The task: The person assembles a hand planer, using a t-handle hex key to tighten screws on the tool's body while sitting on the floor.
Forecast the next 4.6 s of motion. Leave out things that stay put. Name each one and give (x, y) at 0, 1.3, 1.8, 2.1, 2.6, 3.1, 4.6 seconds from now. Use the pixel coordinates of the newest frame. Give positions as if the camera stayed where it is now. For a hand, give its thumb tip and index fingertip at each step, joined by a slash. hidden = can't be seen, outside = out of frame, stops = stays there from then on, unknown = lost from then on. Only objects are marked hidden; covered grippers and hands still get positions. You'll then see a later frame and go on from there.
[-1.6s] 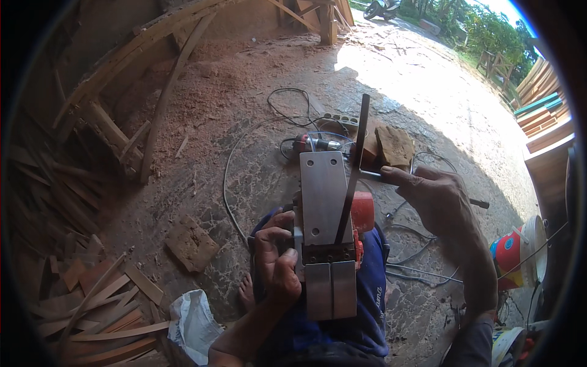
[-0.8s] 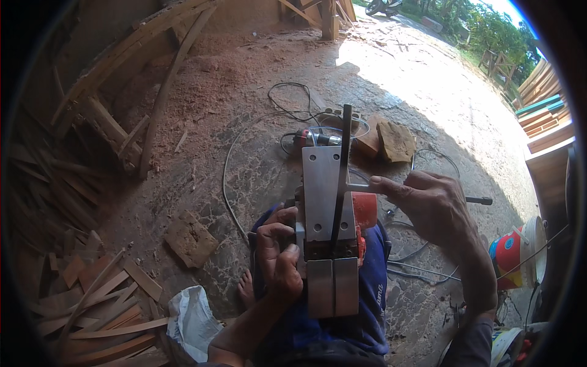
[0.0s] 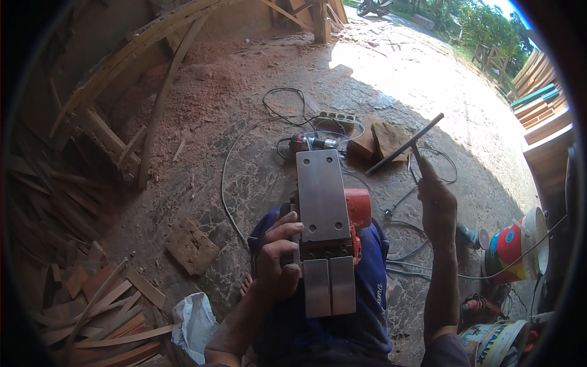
red electric hand planer with silver base: (327, 234) (330, 200) stops
left hand: (290, 260)/(289, 240) (287, 178)/(296, 185) (289, 182)/(292, 185) (290, 181)/(293, 185) (291, 184)/(293, 188) (306, 188)/(297, 187) (308, 188)/(297, 190)
right hand: (420, 189)/(420, 165) (360, 183)/(357, 183) (360, 184)/(353, 187) stops

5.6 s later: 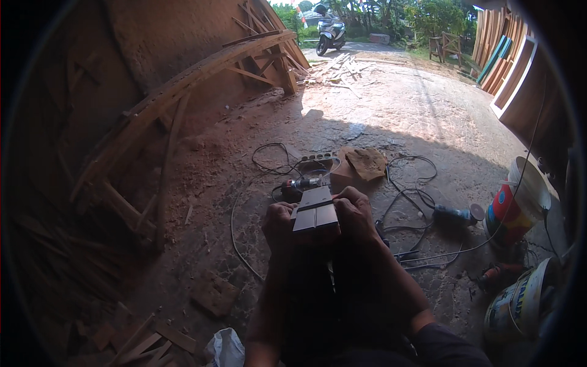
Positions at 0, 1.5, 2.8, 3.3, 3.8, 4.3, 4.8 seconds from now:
red electric hand planer with silver base: (316, 214) (369, 201) (365, 200) stops
left hand: (295, 210)/(288, 215) (337, 186)/(342, 190) (332, 188)/(338, 191) stops
right hand: (338, 201)/(334, 202) (389, 191)/(385, 193) (384, 192)/(381, 195) stops

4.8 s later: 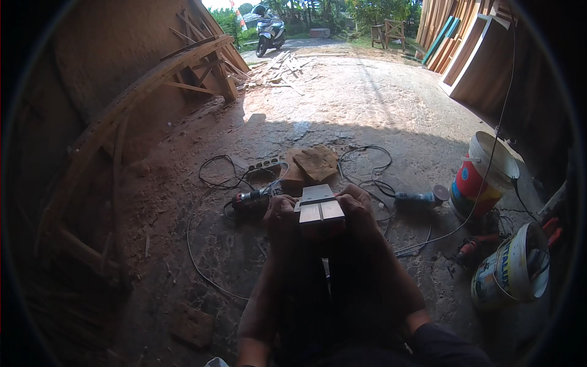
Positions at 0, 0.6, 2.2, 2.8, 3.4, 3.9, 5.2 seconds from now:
left hand: (283, 201)/(291, 204) (290, 203)/(293, 197) (296, 197)/(296, 194) stops

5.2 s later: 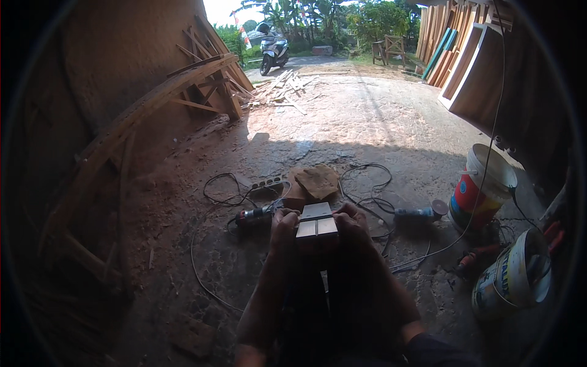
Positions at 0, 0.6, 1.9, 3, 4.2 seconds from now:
red electric hand planer with silver base: (317, 226) (314, 225) (309, 250) (316, 248) (316, 247)
black T-handle hex key: hidden hidden (408, 211) (299, 175) (281, 173)
left hand: (294, 216)/(296, 211) (292, 220)/(295, 214) (282, 270)/(272, 254) (290, 265)/(287, 253) (291, 266)/(288, 253)
right hand: (335, 214)/(337, 218) (334, 217)/(332, 217) (409, 181)/(400, 188) (269, 93)/(258, 89) (256, 82)/(240, 96)

